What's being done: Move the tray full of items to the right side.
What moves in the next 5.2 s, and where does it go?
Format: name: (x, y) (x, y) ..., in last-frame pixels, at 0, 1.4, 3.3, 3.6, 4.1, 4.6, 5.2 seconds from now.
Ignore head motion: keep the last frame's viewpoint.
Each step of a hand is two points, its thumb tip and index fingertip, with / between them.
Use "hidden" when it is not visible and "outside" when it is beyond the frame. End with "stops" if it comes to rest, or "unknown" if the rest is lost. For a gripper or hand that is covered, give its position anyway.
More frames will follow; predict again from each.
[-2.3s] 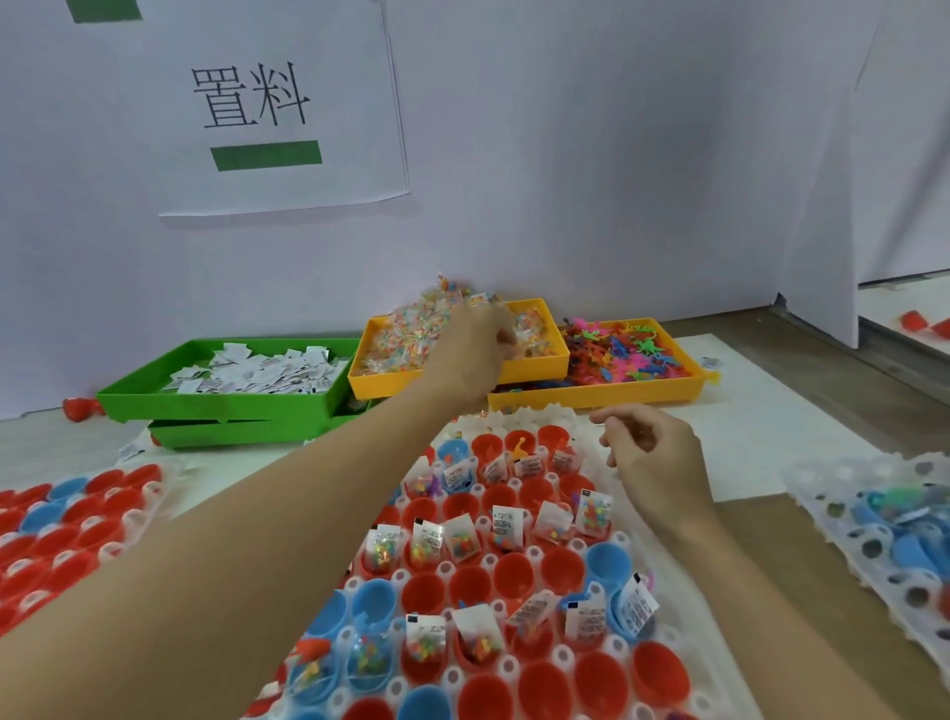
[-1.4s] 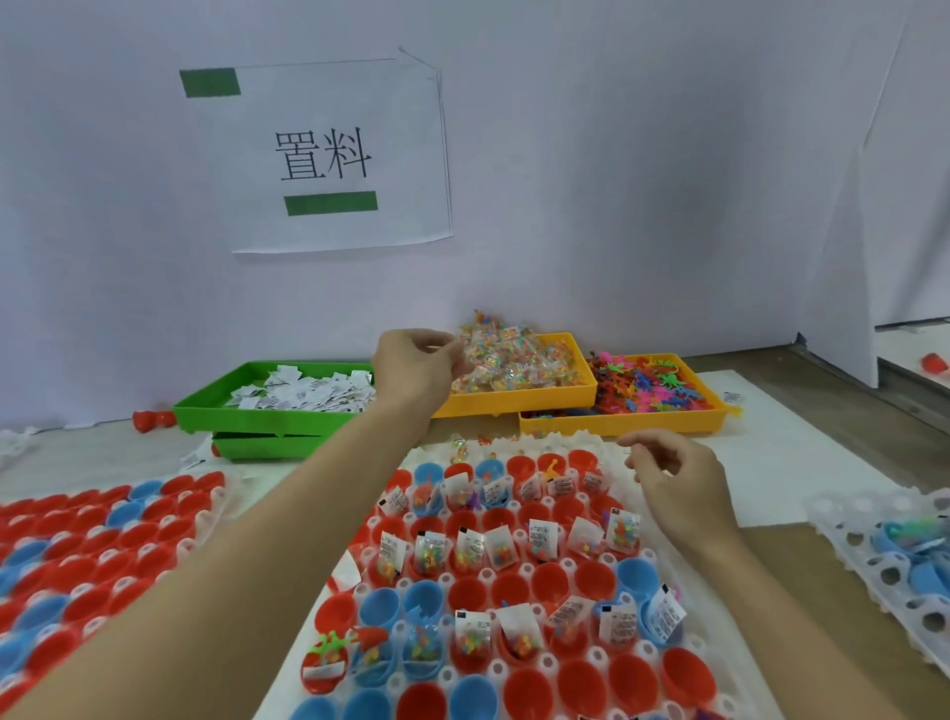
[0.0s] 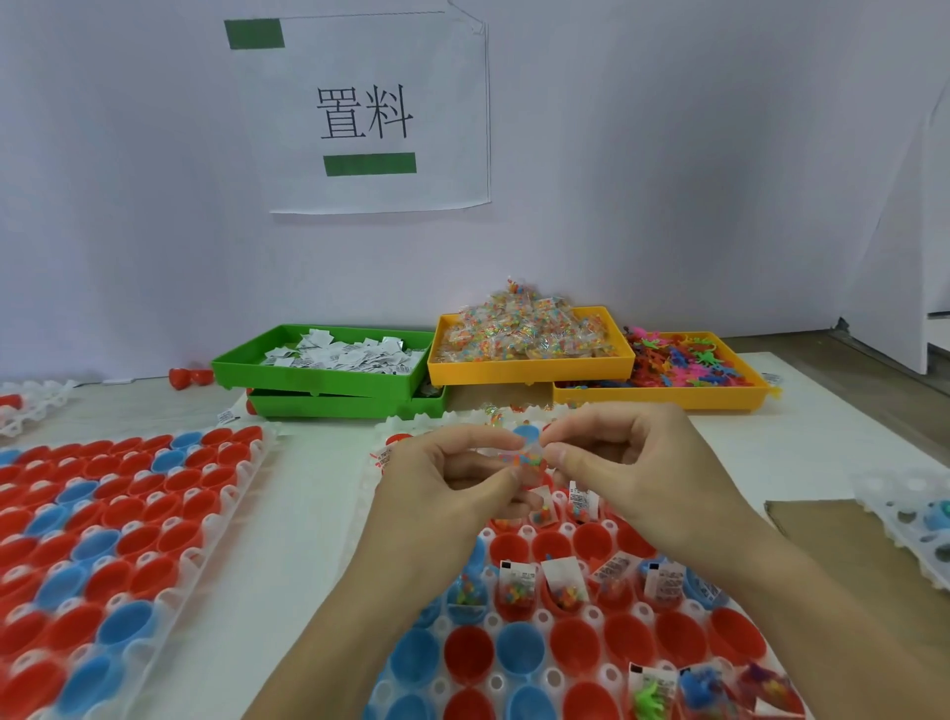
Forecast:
small clear bag of colorful beads: (530, 460) (504, 441) (656, 700) stops
left hand: (522, 471)/(530, 441) (514, 451)/(520, 464) (351, 413)/(381, 404) (321, 446)/(342, 434) (319, 445)/(341, 436) (327, 445)/(345, 433) (328, 444)/(347, 432)
right hand: (544, 449)/(537, 447) (504, 451)/(500, 439) (615, 552)/(624, 558) (681, 382)/(656, 380) (668, 374)/(676, 375) (661, 378)/(661, 382) (655, 360)/(668, 362)

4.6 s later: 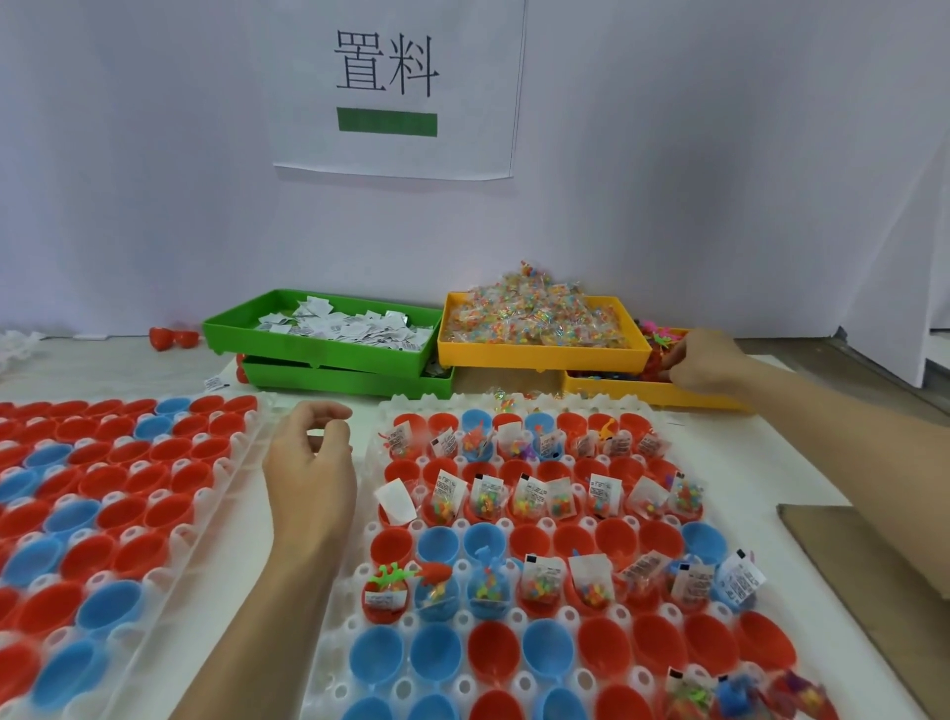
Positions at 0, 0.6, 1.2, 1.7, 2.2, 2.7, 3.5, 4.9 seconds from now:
blue spiky plastic toy: hidden (675, 357) (667, 347) (628, 419) (597, 451) (551, 484) (546, 461) hidden
left hand: (333, 422)/(353, 410) (334, 421)/(355, 409) (337, 422)/(358, 410) (358, 411)/(383, 404) (529, 445)/(548, 443) (543, 496)/(562, 474) (533, 452)/(553, 490) (493, 445)/(519, 462)
right hand: (671, 375)/(669, 378) (668, 356)/(681, 359) (676, 340)/(676, 332) (651, 411)/(636, 401) (621, 446)/(612, 433) (575, 479)/(568, 464) (575, 458)/(559, 462) unknown

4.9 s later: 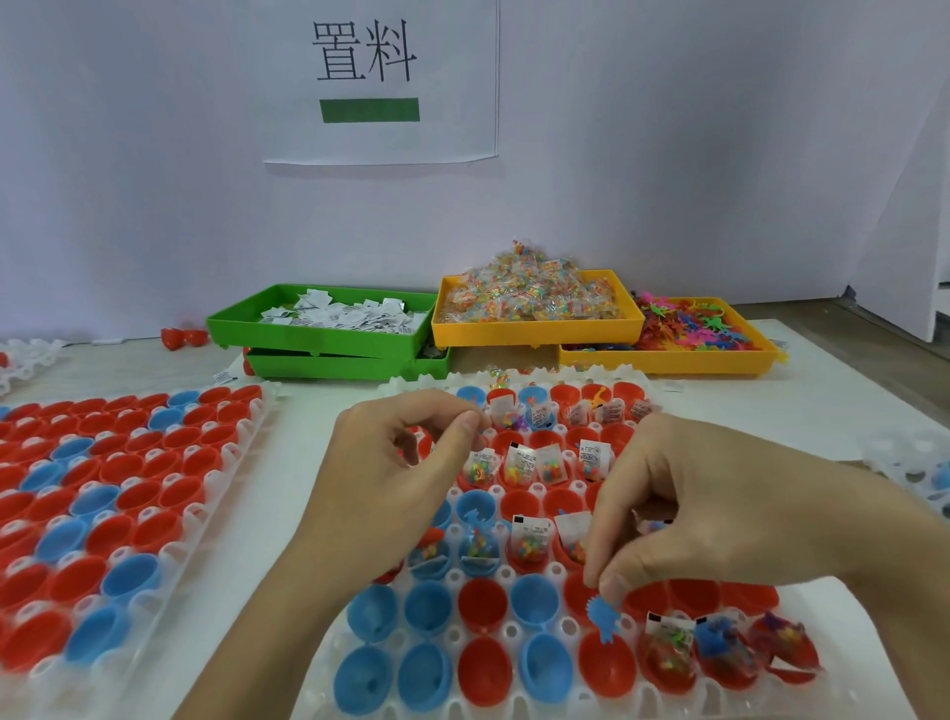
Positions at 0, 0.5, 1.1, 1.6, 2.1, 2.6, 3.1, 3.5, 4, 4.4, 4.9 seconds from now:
small clear bag of colorful beads: hidden hidden hidden hidden hidden (494, 288) (495, 287) (507, 366) (523, 471) (577, 491) (582, 505)
left hand: (472, 410)/(497, 425) (461, 409)/(490, 425) (441, 399)/(467, 415) (480, 350)/(498, 355) (519, 304)/(504, 300) (495, 298)/(492, 274) (490, 274)/(492, 267) (493, 352)/(507, 341) (502, 460)/(542, 479) (589, 482)/(599, 493) (565, 509)/(617, 488)

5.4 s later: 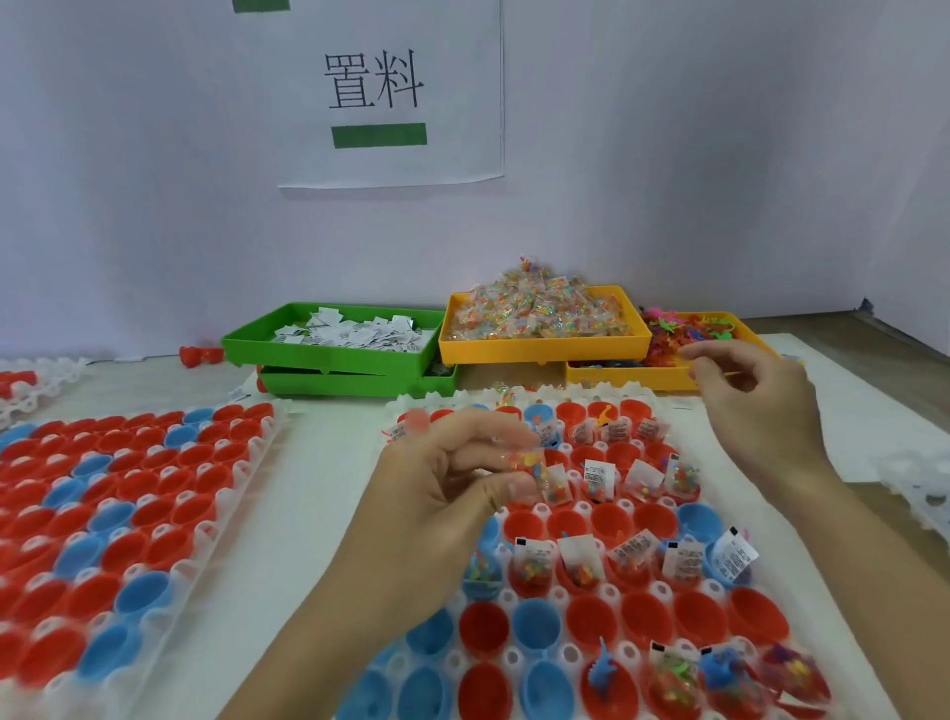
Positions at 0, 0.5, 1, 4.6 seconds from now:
small clear bag of colorful beads: (524, 465) (530, 456) (513, 445) hidden
left hand: (531, 474)/(545, 440) (515, 464)/(539, 434) (514, 453)/(531, 426) unknown
right hand: (698, 351)/(677, 346) (521, 479)/(507, 426) (521, 449)/(506, 427) unknown

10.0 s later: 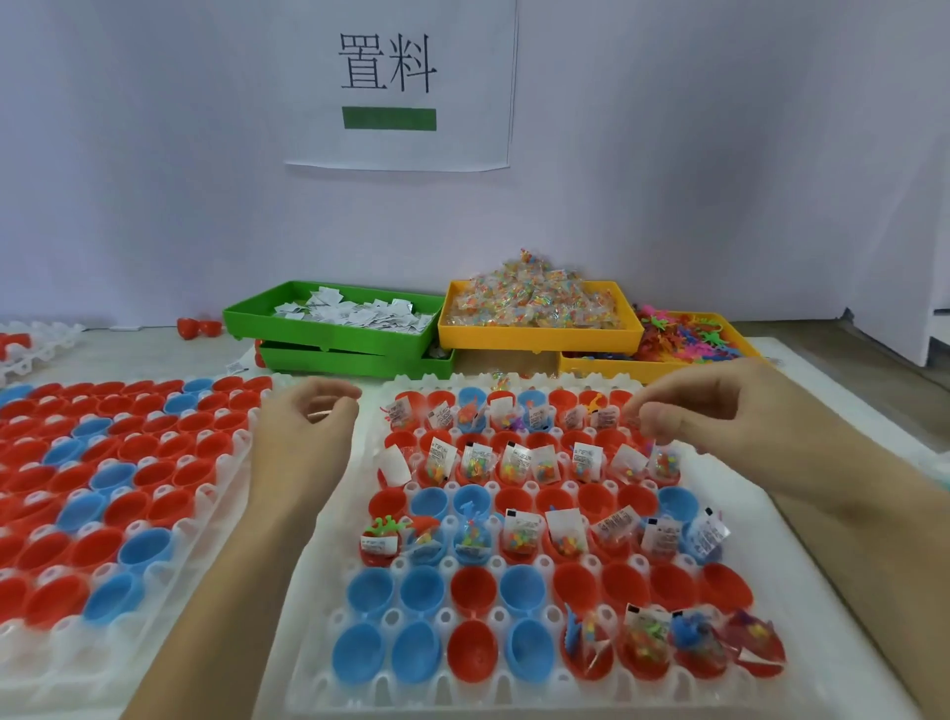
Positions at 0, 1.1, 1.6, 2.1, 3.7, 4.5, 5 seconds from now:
small blue plastic toy: hidden hidden hidden (684, 349) (512, 531) hidden hidden

